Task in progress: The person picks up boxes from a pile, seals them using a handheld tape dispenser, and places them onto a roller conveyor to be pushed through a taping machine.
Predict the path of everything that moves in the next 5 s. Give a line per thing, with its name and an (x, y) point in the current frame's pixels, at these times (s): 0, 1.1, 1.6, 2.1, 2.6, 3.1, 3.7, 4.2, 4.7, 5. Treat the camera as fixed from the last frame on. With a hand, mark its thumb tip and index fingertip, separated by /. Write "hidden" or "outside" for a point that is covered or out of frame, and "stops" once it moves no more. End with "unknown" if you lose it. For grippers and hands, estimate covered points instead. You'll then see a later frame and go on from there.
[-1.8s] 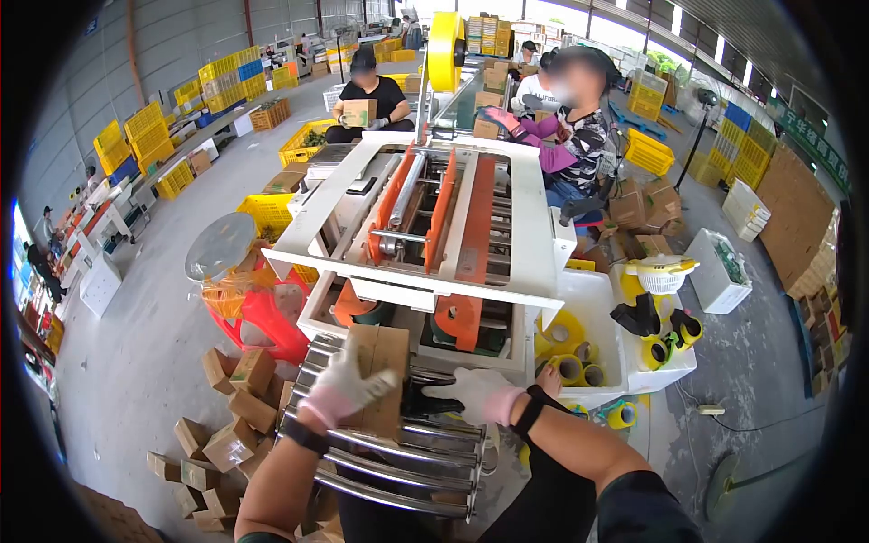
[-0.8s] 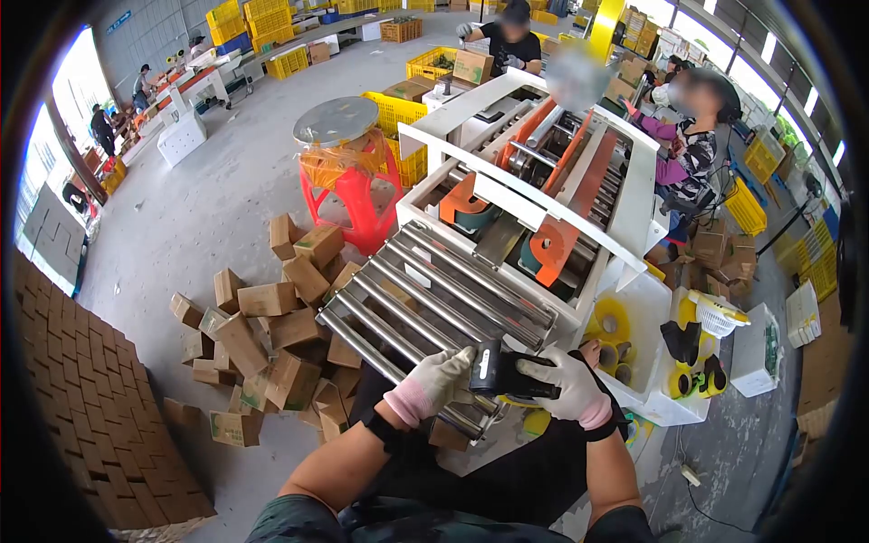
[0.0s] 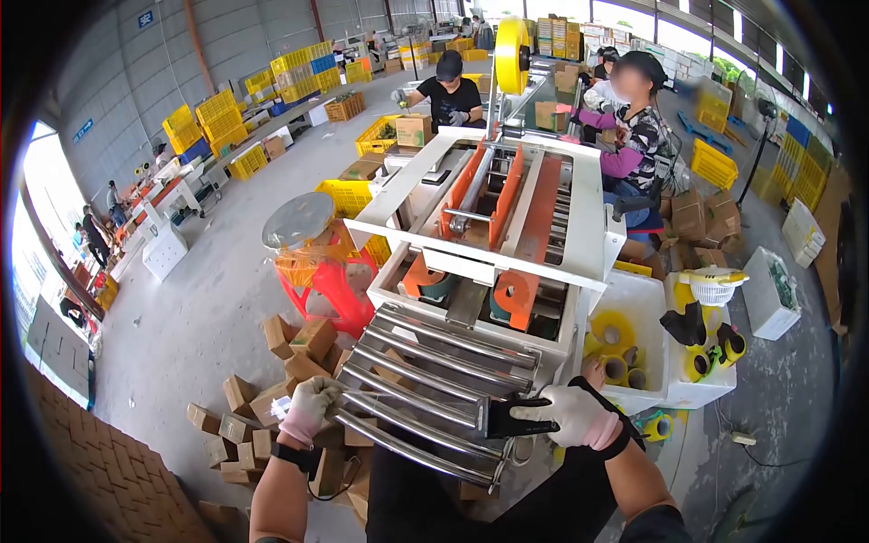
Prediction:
black handheld tape dispenser with yellow roll: (516, 418) (490, 356) (486, 409) (504, 404) (481, 413) (479, 418) (545, 394) (566, 349) (547, 328) (491, 339)
small brown cardboard box: hidden (432, 339) (418, 367) (281, 420) (250, 475) (250, 475) hidden hidden hidden hidden
small brown cardboard box: hidden hidden hidden hidden hidden hidden hidden (470, 283) (470, 283) (441, 320)
left hand: (334, 391)/(340, 389) (419, 344)/(425, 341) (450, 394)/(406, 339) (322, 422)/(291, 394) (440, 410)/(455, 411) (440, 411)/(449, 416) (329, 374)/(335, 377) (361, 294)/(367, 297) (373, 290)/(380, 290) (423, 342)/(426, 334)
right hand: (548, 427)/(511, 413) (524, 369)/(488, 350) (495, 414)/(470, 385) (522, 421)/(505, 381) (506, 427)/(483, 400) (511, 423)/(476, 409) (578, 402)/(545, 390) (590, 364)/(571, 344) (561, 345)/(549, 321) (523, 352)/(491, 339)

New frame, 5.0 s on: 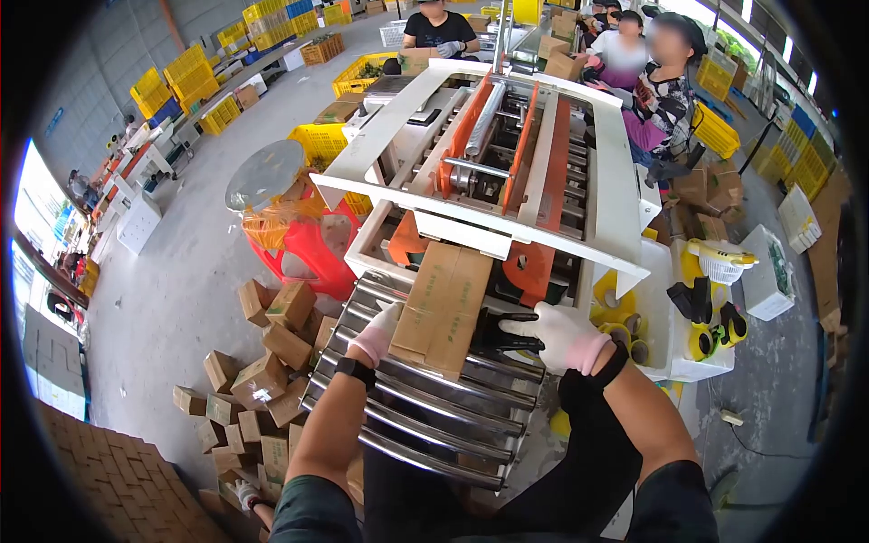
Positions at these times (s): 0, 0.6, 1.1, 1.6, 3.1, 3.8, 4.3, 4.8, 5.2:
black handheld tape dispenser with yellow roll: (505, 333) (498, 414) (518, 427) (508, 438) (547, 427) (564, 425) (598, 407) (580, 346) (505, 346)
small brown cardboard box: (441, 308) (438, 408) (380, 440) (237, 505) hidden hidden hidden hidden hidden
small brown cardboard box: hidden hidden hidden hidden hidden hidden (481, 273) (481, 273) (438, 317)
left hand: (415, 325)/(418, 313) (461, 407)/(397, 326) (378, 425)/(308, 358) (400, 433)/(453, 438) (326, 416)/(328, 422) (334, 411)/(338, 418) (334, 348)/(341, 350) (335, 279)/(342, 278) (410, 328)/(410, 322)
right hand: (544, 349)/(506, 332) (515, 418)/(476, 393) (540, 426)/(501, 398) (537, 451)/(511, 420) (579, 430)/(544, 425) (604, 427)/(564, 423) (629, 419)/(601, 402) (608, 368)/(585, 341) (538, 361)/(501, 340)

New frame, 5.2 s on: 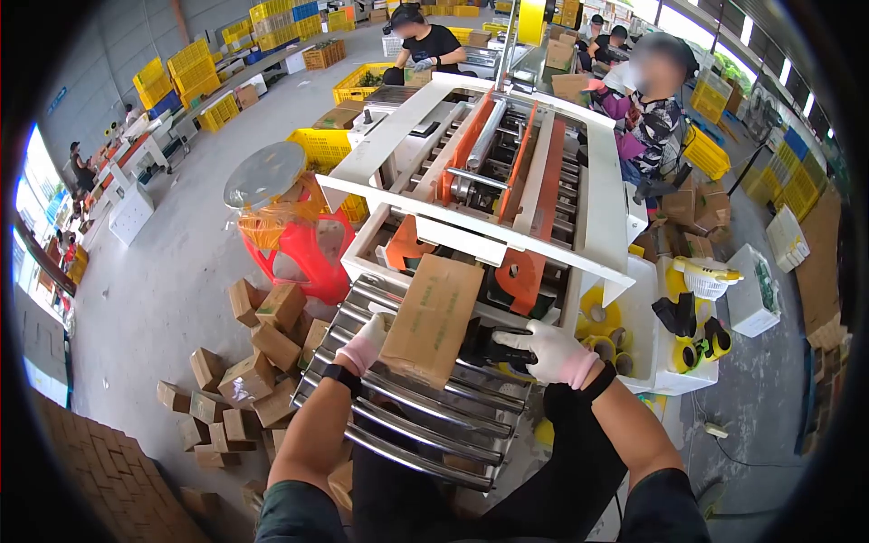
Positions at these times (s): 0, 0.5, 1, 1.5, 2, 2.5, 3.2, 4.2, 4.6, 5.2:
black handheld tape dispenser with yellow roll: (497, 348) (483, 404) (511, 428) (519, 421) (502, 447) (538, 445) (541, 434) stops
small brown cardboard box: (432, 320) (418, 367) (438, 381) (242, 493) (296, 504) hidden hidden hidden hidden hidden
left hand: (404, 330)/(403, 325) (417, 357)/(375, 324) (447, 405)/(408, 332) (310, 448)/(303, 428) (442, 431)/(452, 437) (311, 423)/(315, 427) (359, 398)/(362, 402) (355, 397)/(359, 398) stops
right hand: (528, 362)/(493, 341) (509, 414)/(475, 387) (528, 431)/(491, 402) (541, 438)/(520, 390) (525, 457)/(503, 434) (571, 441)/(533, 443) (577, 436)/(534, 427) (571, 437)/(535, 424) stops

